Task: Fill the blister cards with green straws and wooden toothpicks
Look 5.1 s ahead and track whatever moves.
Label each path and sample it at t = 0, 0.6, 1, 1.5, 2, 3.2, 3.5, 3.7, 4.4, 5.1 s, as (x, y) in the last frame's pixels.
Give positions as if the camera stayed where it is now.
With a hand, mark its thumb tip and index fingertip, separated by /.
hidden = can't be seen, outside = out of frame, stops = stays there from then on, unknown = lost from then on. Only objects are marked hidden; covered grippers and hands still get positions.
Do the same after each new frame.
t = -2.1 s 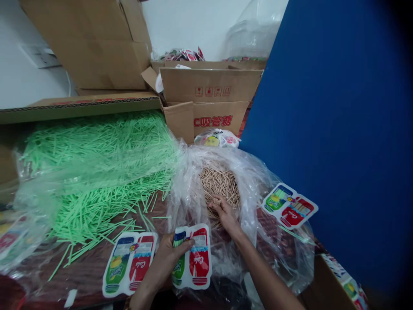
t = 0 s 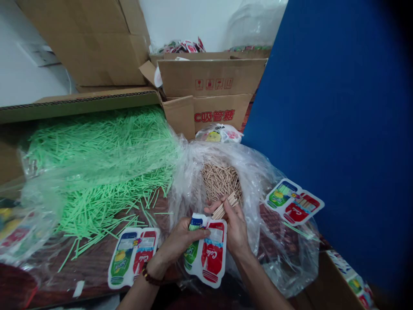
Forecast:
green and red soda-print blister card: (205, 250) (203, 233) (202, 226) (199, 223) (201, 221) (279, 205) stops
green and red soda-print blister card: (134, 257) (134, 257) (134, 257) (134, 257) (134, 257) (135, 258) (133, 260) (134, 260) (125, 261) (124, 259)
bunch of wooden toothpicks: (225, 206) (212, 219) (211, 219) (209, 217) (213, 216) hidden hidden hidden hidden hidden
left hand: (210, 232)/(211, 230) (207, 221)/(206, 223) (204, 218)/(203, 220) (199, 220)/(198, 218) (200, 217)/(199, 217) (136, 239)/(138, 235) (115, 251)/(109, 250) (121, 251)/(117, 250) (113, 252)/(115, 251) (112, 254)/(115, 250)
right hand: (226, 201)/(221, 200) (215, 210)/(208, 199) (209, 226)/(206, 215) (207, 226)/(204, 213) (212, 222)/(211, 213) unknown

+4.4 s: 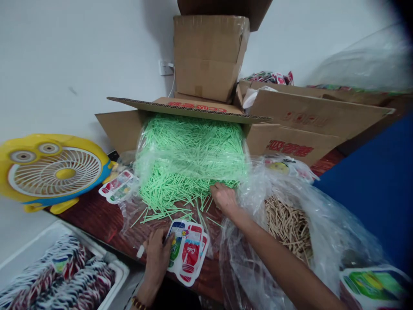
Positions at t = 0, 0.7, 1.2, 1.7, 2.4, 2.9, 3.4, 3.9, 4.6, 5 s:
green and red soda-print blister card: (184, 249) (183, 247) (184, 248) (177, 248) (187, 275) (199, 292) (214, 288) outside outside outside
bunch of green straws: hidden hidden (207, 203) (216, 201) (215, 210) (219, 213) (222, 219) (222, 230) (223, 233) (223, 234)
left hand: (172, 234)/(172, 233) (172, 234)/(172, 232) (172, 235)/(173, 232) (168, 238)/(168, 234) (178, 248)/(176, 250) (192, 257)/(190, 258) (207, 269)/(209, 274) (216, 286)/(222, 290) (218, 289)/(222, 293) (220, 289)/(223, 294)
right hand: (215, 191)/(213, 192) (209, 190)/(207, 189) (205, 207)/(207, 201) (212, 206)/(210, 206) (212, 211)/(210, 213) (216, 206)/(217, 204) (222, 211)/(224, 210) (224, 219)/(225, 218) (225, 221)/(227, 221) (226, 222)/(228, 222)

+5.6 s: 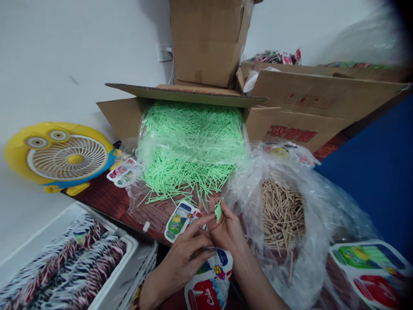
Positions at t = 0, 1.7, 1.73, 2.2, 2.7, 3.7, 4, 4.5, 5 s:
green and red soda-print blister card: (208, 281) (202, 265) (203, 265) (208, 260) (205, 260) (204, 266) (206, 263) (200, 242) (192, 234)
bunch of green straws: (218, 210) (217, 208) (217, 208) (221, 216) (224, 217) (227, 232) (222, 227) (200, 207) hidden
left hand: (211, 252)/(214, 256) (197, 233)/(187, 247) (198, 233)/(187, 247) (201, 228)/(195, 240) (200, 225)/(196, 238) (201, 231)/(204, 239) (203, 232)/(204, 238) (195, 216)/(199, 217) (190, 205)/(195, 203)
right hand: (220, 201)/(222, 200) (220, 200)/(213, 200) (220, 200)/(213, 200) (223, 210)/(216, 211) (225, 210)/(219, 212) (224, 230)/(223, 229) (219, 225)/(216, 225) (205, 201)/(198, 199) (198, 212)/(188, 198)

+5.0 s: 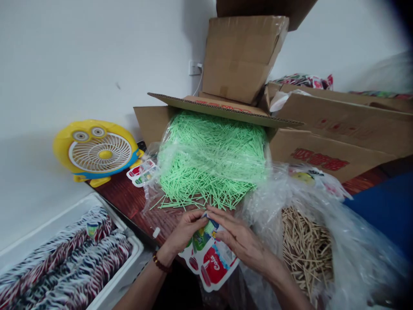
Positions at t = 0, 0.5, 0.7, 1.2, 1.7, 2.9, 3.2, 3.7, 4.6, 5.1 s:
green and red soda-print blister card: (210, 253) (225, 220) (236, 230) (249, 255) (258, 287) (247, 281) (249, 284) (255, 291) (255, 294) (274, 303)
bunch of wooden toothpicks: hidden hidden hidden hidden hidden hidden hidden (309, 256) (300, 263) (337, 276)
left hand: (209, 220)/(212, 218) (216, 221)/(224, 220) (221, 223)/(226, 224) (253, 248)/(246, 238) (268, 273)/(262, 273) (256, 268)/(245, 267) (258, 271)/(248, 268) (264, 277)/(254, 274) (263, 279)/(254, 276) (284, 291)/(275, 290)
right hand: (220, 230)/(209, 212) (239, 227)/(240, 235) (246, 228)/(246, 237) (261, 247)/(259, 252) (270, 267)/(271, 277) (281, 227)/(282, 225) (298, 235)/(296, 240) (305, 249)/(294, 248) (296, 260)/(289, 259) (343, 273)/(338, 268)

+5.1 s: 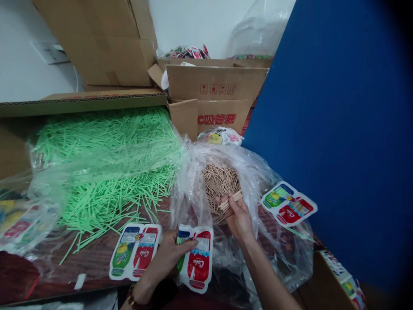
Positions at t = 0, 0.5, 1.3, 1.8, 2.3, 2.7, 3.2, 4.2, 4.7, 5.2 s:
green and red soda-print blister card: (194, 257) (199, 255) (197, 246) (193, 232) (191, 231) (189, 231) (190, 229) (286, 201) (288, 206) (274, 204)
bunch of wooden toothpicks: (230, 202) (217, 209) (209, 213) (200, 223) (198, 221) (196, 220) (197, 218) hidden hidden hidden
left hand: (199, 242)/(197, 244) (201, 240)/(201, 237) (199, 233)/(200, 230) (194, 222)/(193, 223) (192, 223)/(189, 221) (193, 224)/(191, 220) (194, 224)/(193, 221) (199, 225)/(200, 220) (149, 232)/(148, 228) (127, 242)/(119, 236)
right hand: (231, 198)/(230, 197) (217, 206)/(215, 205) (210, 212)/(206, 200) (202, 229)/(198, 214) (195, 231)/(193, 219) (197, 230)/(195, 222) (197, 230)/(195, 223) (298, 201)/(297, 201) (300, 205)/(316, 203) (203, 203)/(198, 204)

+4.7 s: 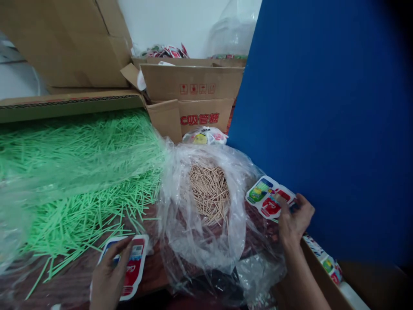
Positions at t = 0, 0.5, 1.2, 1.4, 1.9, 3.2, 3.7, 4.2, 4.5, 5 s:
green and red soda-print blister card: (271, 198) (256, 197) stops
green and red soda-print blister card: (123, 267) (125, 269) (114, 271) (112, 275) (117, 278) (112, 274) (117, 270) (113, 272) (95, 279) (80, 291)
bunch of green straws: hidden hidden hidden hidden hidden hidden (122, 206) (132, 210) (133, 203) (135, 220)
left hand: (133, 245)/(132, 241) (109, 260)/(100, 254) (93, 264)/(92, 263) (90, 270)/(92, 266) (91, 275)/(94, 274) (89, 273)/(91, 265) (94, 269)/(94, 263) (88, 271)/(92, 267) (72, 279)/(77, 278) (56, 294)/(65, 288)
right hand: (281, 197)/(294, 193) (189, 207)/(184, 208) (116, 224)/(117, 226) (96, 237)/(97, 237) (52, 242)/(59, 241) (70, 221)/(75, 224) (112, 211)/(116, 211) (127, 213)/(128, 215) (129, 206)/(129, 210) (141, 222)/(136, 228)

